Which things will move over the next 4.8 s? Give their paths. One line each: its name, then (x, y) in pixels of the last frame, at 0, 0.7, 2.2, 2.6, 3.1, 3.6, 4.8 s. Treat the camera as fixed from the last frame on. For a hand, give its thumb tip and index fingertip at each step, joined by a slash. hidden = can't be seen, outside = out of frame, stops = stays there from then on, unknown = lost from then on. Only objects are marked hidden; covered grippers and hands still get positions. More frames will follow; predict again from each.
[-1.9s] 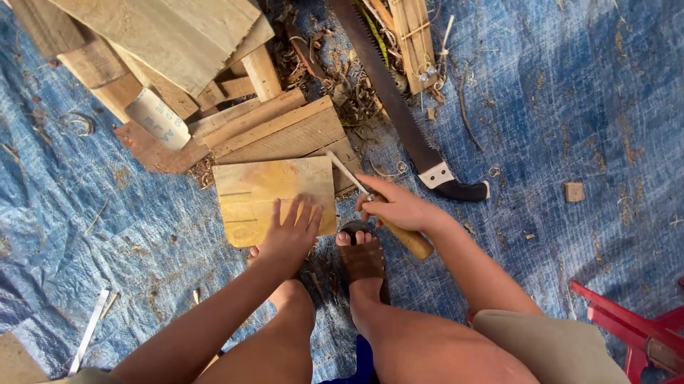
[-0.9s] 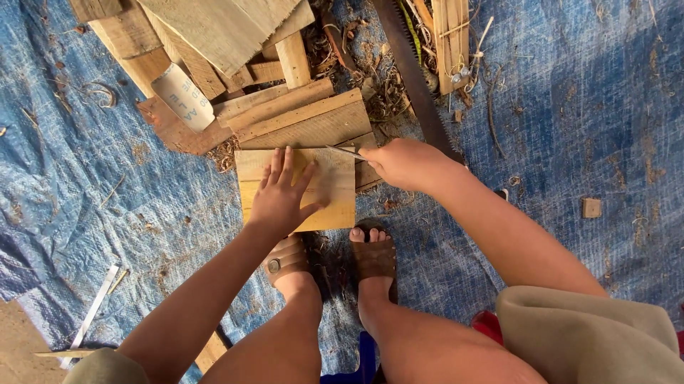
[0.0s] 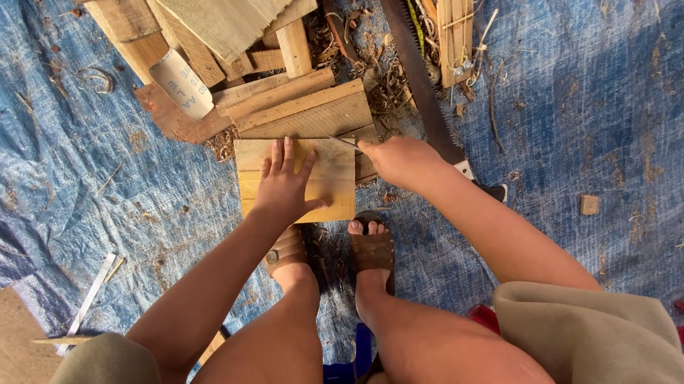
wooden-handled carving knife: (381, 157) (380, 159) (378, 162) (380, 167) (397, 175) (383, 171) (399, 193)
right hand: (377, 151)/(366, 145) (378, 158)/(364, 143) (374, 158)/(361, 143) (374, 161)/(360, 145) (392, 174)/(379, 155) (375, 165)/(366, 154) (392, 192)/(382, 174)

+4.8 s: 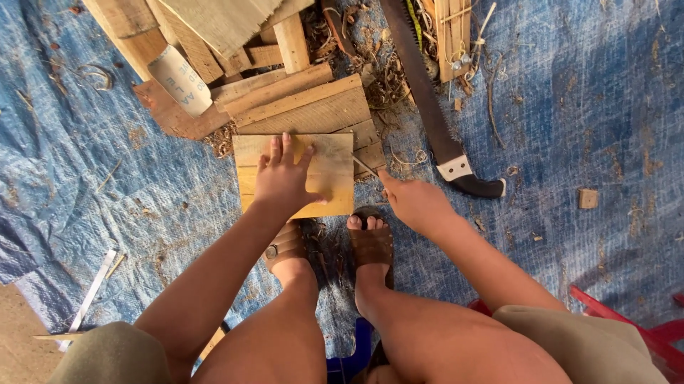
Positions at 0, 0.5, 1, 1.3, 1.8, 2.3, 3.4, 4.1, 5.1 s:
wooden-handled carving knife: (400, 190) (385, 161) (380, 162) stops
right hand: (392, 189)/(383, 170) (379, 157)/(366, 136) (372, 157)/(360, 140) stops

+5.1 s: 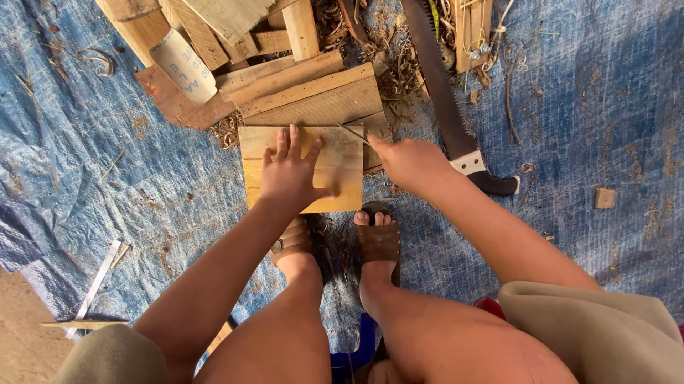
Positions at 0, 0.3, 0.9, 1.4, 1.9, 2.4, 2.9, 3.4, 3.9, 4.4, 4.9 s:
wooden-handled carving knife: (390, 158) (398, 162) (393, 161) (394, 160) (396, 158) (394, 155) (403, 153) (396, 150) stops
right hand: (386, 152)/(372, 135) (394, 159)/(380, 141) (388, 153)/(374, 136) (389, 153)/(374, 134) (392, 152)/(376, 133) (391, 150)/(376, 134) (392, 143)/(394, 149) (383, 138)/(399, 158) (381, 139)/(398, 157) (382, 141)/(395, 152) (381, 142)/(393, 148)

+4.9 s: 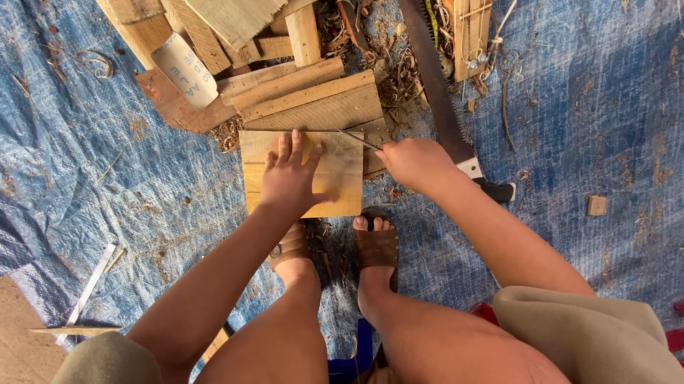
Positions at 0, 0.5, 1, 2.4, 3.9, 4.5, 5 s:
yellowish rectangular wooden board: (302, 174) (303, 175) (301, 174) (301, 174) (300, 172) (302, 150) (302, 145)
wooden-handled carving knife: (398, 159) (394, 162) (408, 169) (399, 174) (405, 210) (424, 204) (406, 158)
left hand: (332, 203)/(318, 144) (332, 203)/(318, 143) (330, 203)/(317, 144) (331, 203)/(318, 144) (332, 199)/(317, 143) (335, 164)/(299, 120) (332, 169)/(311, 128)
right hand: (383, 151)/(394, 157) (383, 153)/(393, 157) (400, 160)/(406, 162) (388, 168)/(393, 168) (394, 200)/(400, 201) (412, 186)/(415, 169) (398, 151)/(379, 116)

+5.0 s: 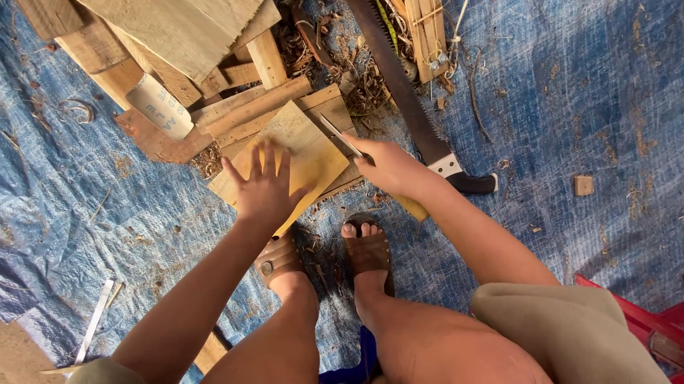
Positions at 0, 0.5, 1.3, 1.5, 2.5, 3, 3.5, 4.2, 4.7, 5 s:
wooden-handled carving knife: (374, 167) (363, 160) (378, 178) (376, 177) (372, 180) (372, 181) (374, 180) (372, 180) (371, 182) (376, 188)
left hand: (311, 186)/(285, 150) (310, 188)/(290, 150) (313, 184)/(307, 151) stops
right hand: (364, 163)/(344, 132) (354, 155)/(332, 125) (366, 171)/(348, 143) (364, 170)/(346, 144) (360, 174)/(346, 147) (360, 173)/(347, 146) (360, 175)/(348, 145) (360, 174)/(347, 145) (361, 179)/(348, 148) (365, 185)/(351, 154)

